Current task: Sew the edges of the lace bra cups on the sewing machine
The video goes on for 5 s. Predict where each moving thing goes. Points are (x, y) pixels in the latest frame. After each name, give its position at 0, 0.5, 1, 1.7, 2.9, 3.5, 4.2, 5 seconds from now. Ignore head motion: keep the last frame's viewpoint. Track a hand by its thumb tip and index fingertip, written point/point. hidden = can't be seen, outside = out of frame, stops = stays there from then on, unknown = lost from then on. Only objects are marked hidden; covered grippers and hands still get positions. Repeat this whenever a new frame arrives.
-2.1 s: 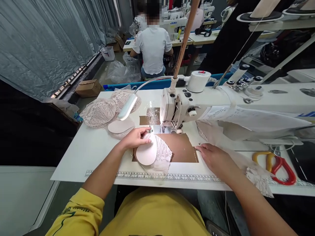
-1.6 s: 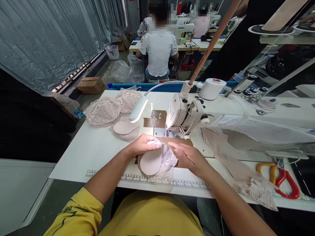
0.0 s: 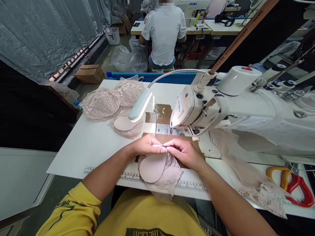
pale pink lace bra cup: (158, 170) (158, 173) (158, 173) (159, 174) (161, 173) (160, 174) (160, 174) (179, 179)
pale pink lace bra cup: (128, 125) (128, 125) (128, 125) (128, 125) (128, 125) (128, 125) (128, 125) (142, 159)
black thread snips: (168, 147) (166, 148) (168, 147) (169, 150) (172, 151) (172, 149) (174, 153) (166, 140)
left hand: (166, 152)/(158, 156) (168, 155)/(154, 153) (167, 155)/(155, 155) (166, 156)/(152, 152) (154, 156)/(153, 150) (168, 155)/(169, 156) (153, 140)/(147, 140) (152, 140)/(148, 141)
right hand: (168, 148)/(163, 148) (165, 149)/(162, 149) (168, 149)/(166, 150) (166, 151)/(165, 151) (166, 152)/(163, 153) (171, 151)/(166, 147) (167, 154)/(165, 145) (159, 145)/(159, 139)

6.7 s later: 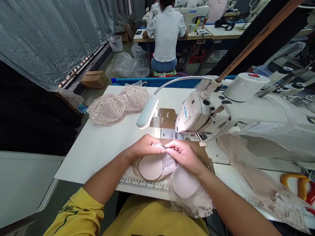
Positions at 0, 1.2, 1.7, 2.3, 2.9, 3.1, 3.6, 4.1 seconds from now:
pale pink lace bra cup: (189, 187) (182, 178) (131, 106) (135, 96) stops
pale pink lace bra cup: (151, 166) (148, 174) (104, 112) (111, 107) (106, 109) stops
pale pink lace bra cup: (283, 203) (283, 203) (283, 203) (283, 203) outside outside outside (107, 155)
pale pink lace bra cup: (233, 151) (233, 151) (233, 151) (233, 151) (223, 181) (205, 190) (152, 191) (119, 192)
black thread snips: (167, 148) (202, 172) (132, 126) (175, 153) (251, 216) outside (192, 209) (152, 183)
left hand: (166, 152)/(164, 152) (150, 163)/(149, 159) (93, 118)/(95, 116) (114, 118)/(111, 105) (215, 198)/(215, 197) (207, 203)/(205, 203) (151, 182)/(160, 182) (125, 175)/(133, 164)
right hand: (166, 149)/(164, 149) (192, 167)/(193, 169) (137, 122)/(132, 119) (179, 151)/(171, 148) (225, 198)/(217, 188) (198, 219)/(190, 213) (179, 188)/(174, 184) (158, 177)/(153, 169)

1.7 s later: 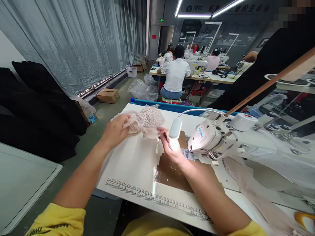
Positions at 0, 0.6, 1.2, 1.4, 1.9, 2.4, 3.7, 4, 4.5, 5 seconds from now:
pale pink lace bra cup: (152, 122) (151, 115) stops
pale pink lace bra cup: (273, 222) (273, 222) outside outside outside (137, 157) (147, 159) (149, 158) (185, 203) (175, 199)
pale pink lace bra cup: (239, 174) (239, 174) (239, 204) (222, 209) (174, 198) (137, 199) (118, 156) stops
black thread snips: (165, 136) (189, 168) (245, 224) outside (206, 201) (176, 184) (207, 190) (225, 198) stops
left hand: (128, 127)/(129, 125) (137, 130)/(136, 119) (233, 213)/(231, 218) (226, 217)/(223, 222) (177, 188)/(181, 192) (147, 182)/(151, 174) (132, 161)/(143, 152) (147, 166)/(149, 167) outside/(166, 234) (131, 178)/(130, 162)
right hand: (162, 135)/(157, 133) (193, 168)/(186, 165) (241, 220)/(232, 210) outside/(208, 232) (198, 200)/(193, 197) (177, 189)/(169, 183) (205, 195)/(202, 186) (196, 203)/(191, 188) unknown

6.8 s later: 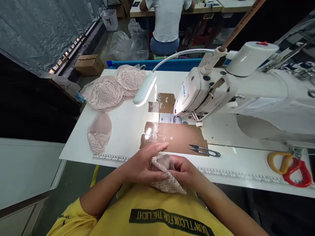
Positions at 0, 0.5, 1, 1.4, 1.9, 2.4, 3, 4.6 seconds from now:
pale pink lace bra cup: (166, 174) (176, 160) (171, 162) (166, 168) (160, 150) (156, 171) (157, 170) (169, 174)
left hand: (163, 178)/(167, 144) (168, 159)/(168, 164) (161, 146)/(148, 157) (162, 151)/(148, 161) (163, 164)/(165, 152) (155, 171)/(158, 142) (158, 161)/(158, 156) (167, 153)/(162, 155)
right hand: (166, 174)/(163, 172) (174, 154)/(167, 147) (179, 152)/(174, 151) (173, 159)/(171, 167) (167, 152)/(165, 154) (163, 164)/(164, 163) (163, 156)/(167, 162) (172, 153)/(173, 155)

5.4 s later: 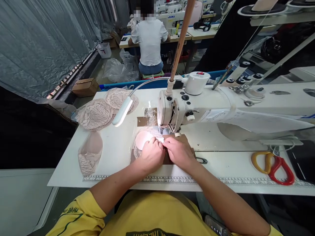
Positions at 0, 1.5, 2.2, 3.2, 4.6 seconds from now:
pale pink lace bra cup: (145, 143) (148, 132) (115, 156) (115, 156) (97, 151)
pale pink lace bra cup: (91, 153) (91, 153) (89, 151) (148, 168) hidden
left hand: (164, 149)/(162, 152) (156, 136)/(161, 131) (93, 143)/(94, 138) (128, 163)/(130, 169) (125, 170)/(126, 147)
right hand: (169, 146)/(163, 148) (169, 142)/(162, 139) (168, 142)/(166, 137) (157, 153)/(150, 156) unknown

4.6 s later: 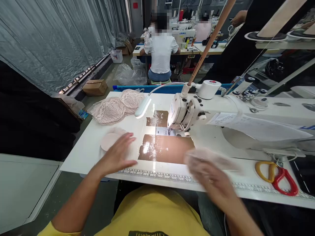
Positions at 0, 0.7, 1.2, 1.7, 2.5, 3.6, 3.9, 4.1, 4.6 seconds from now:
pale pink lace bra cup: (113, 140) (119, 143) stops
pale pink lace bra cup: hidden (158, 170) (159, 169) (164, 159) (158, 175) (161, 170) (135, 132) (148, 133) (149, 135)
left hand: (136, 161)/(137, 141) (145, 188)/(158, 153) (149, 173)/(154, 161) (142, 155)/(155, 153) (157, 172)/(157, 168) (161, 154)/(157, 157) (135, 125)/(132, 127) (165, 137)/(158, 140) (170, 142)/(170, 146)

